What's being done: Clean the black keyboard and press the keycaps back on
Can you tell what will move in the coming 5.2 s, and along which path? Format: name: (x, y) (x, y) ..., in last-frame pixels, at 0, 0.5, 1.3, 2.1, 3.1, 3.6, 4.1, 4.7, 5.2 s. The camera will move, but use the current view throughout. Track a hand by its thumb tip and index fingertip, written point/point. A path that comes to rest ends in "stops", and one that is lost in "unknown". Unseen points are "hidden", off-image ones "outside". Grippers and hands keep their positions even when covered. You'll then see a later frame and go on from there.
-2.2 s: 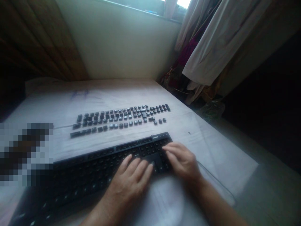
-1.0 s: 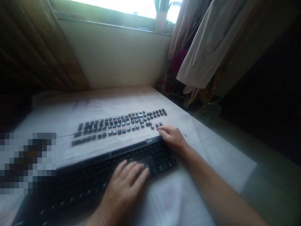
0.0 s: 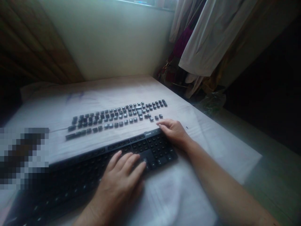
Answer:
wire keycap puller: hidden hidden hidden hidden hidden hidden (37, 165) (19, 136) (155, 156)
left hand: (144, 176)/(146, 164) (142, 177)/(145, 165) (140, 176)/(144, 161) (136, 177)/(136, 159) (133, 181)/(134, 160) (21, 177)/(36, 173) (37, 162)/(30, 157) (17, 121)/(23, 128) (142, 138)/(142, 145)
right hand: (159, 125)/(155, 125) (160, 125)/(155, 125) (154, 168)/(147, 168) (149, 163)/(145, 162) (154, 150)/(149, 150) (159, 139)/(159, 138) (160, 140)/(160, 138) (162, 138)/(157, 129) (147, 158)/(140, 150)

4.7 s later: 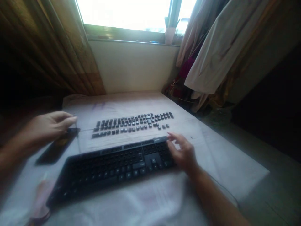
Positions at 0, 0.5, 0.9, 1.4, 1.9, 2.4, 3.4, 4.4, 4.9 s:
wire keycap puller: (76, 127) (163, 149) (170, 141) (162, 152) (159, 152) (161, 150) (162, 145) (155, 135) (99, 145)
black keycap: hidden hidden hidden hidden hidden hidden (146, 158) (135, 156) (81, 137)
left hand: (79, 117)/(77, 123) (155, 136)/(153, 144) (139, 154)/(135, 159) (130, 184)/(131, 153) (130, 181)/(131, 155) (130, 179)/(131, 153) (145, 164)/(147, 159) (133, 159)/(135, 156) (79, 139)/(82, 134)
right hand: (169, 141)/(165, 134) (157, 149)/(153, 143) (161, 148)/(160, 149) (155, 157)/(153, 159) (152, 160)/(151, 162) (155, 155)/(154, 158) (149, 153)/(148, 155) (153, 140)/(150, 135) (99, 147)/(97, 147)

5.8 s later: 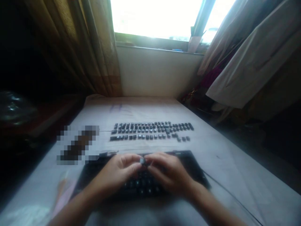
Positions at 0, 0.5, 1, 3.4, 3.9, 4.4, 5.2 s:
black keycap: (142, 161) (160, 176) (178, 178) stops
left hand: (143, 164)/(146, 164) (163, 181)/(164, 177) (180, 204)/(181, 188) (89, 153)/(91, 152) (103, 155)/(103, 154) (146, 175)/(145, 155) (169, 187)/(179, 180)
right hand: (150, 167)/(145, 161) (166, 179)/(162, 175) (189, 157)/(187, 154) (201, 158)/(198, 158) (199, 156)/(197, 156) (183, 177)/(180, 175) (182, 179)/(180, 180)

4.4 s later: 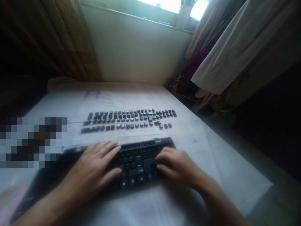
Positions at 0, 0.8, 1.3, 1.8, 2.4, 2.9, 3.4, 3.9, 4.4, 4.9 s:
left hand: (120, 169)/(121, 148) (145, 177)/(155, 169) (147, 177)/(155, 169) (143, 176)/(153, 167) (145, 179)/(153, 172) (148, 181)/(156, 170) (148, 178)/(155, 171) (143, 175)/(154, 168) (148, 178)/(154, 170) (151, 185)/(156, 176)
right hand: (160, 165)/(157, 164) (159, 167)/(157, 168) (158, 166)/(154, 167) (158, 167)/(154, 166) (157, 167)/(154, 168) (164, 165)/(155, 166) (162, 168)/(156, 169) (167, 175)/(156, 171) (161, 176)/(156, 176) (163, 178)/(157, 178)

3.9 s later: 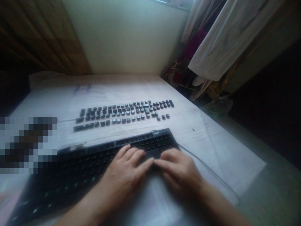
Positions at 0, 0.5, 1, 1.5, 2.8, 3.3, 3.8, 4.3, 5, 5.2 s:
black keycap: (154, 160) (154, 161) (155, 162) (155, 163) (153, 163) (153, 163) (155, 163) (156, 163) (156, 165) (149, 149)
left hand: (142, 168)/(153, 160) (147, 170)/(153, 162) (151, 176)/(155, 167) (148, 174)/(155, 167) (151, 181)/(156, 173) (149, 181)/(155, 172) (152, 184)/(157, 171) (152, 180)/(157, 171) (131, 182)/(135, 176) (128, 183)/(134, 178)
right hand: (165, 165)/(155, 163) (160, 167)/(155, 168) (162, 169)/(156, 169) (163, 169)/(157, 169) (160, 165)/(153, 163) (162, 166)/(153, 162) (174, 163)/(162, 159) (162, 165)/(154, 161) (165, 164)/(154, 164) (169, 162)/(157, 162)

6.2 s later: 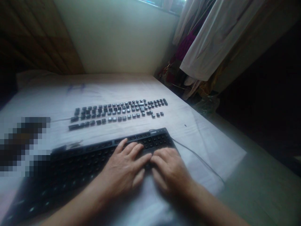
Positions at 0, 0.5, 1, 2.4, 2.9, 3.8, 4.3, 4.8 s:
black keyboard: (99, 166) (99, 166) (96, 158) (99, 155) stops
left hand: (145, 168)/(152, 155) (147, 172)/(152, 156) (140, 154)/(141, 141) (132, 160)/(138, 153) stops
right hand: (156, 166)/(150, 164) (159, 166)/(152, 163) (153, 149)/(150, 145) (155, 140)/(150, 141) (156, 139)/(151, 140) (156, 138)/(151, 140) (156, 138)/(151, 140) (154, 145)/(150, 147)

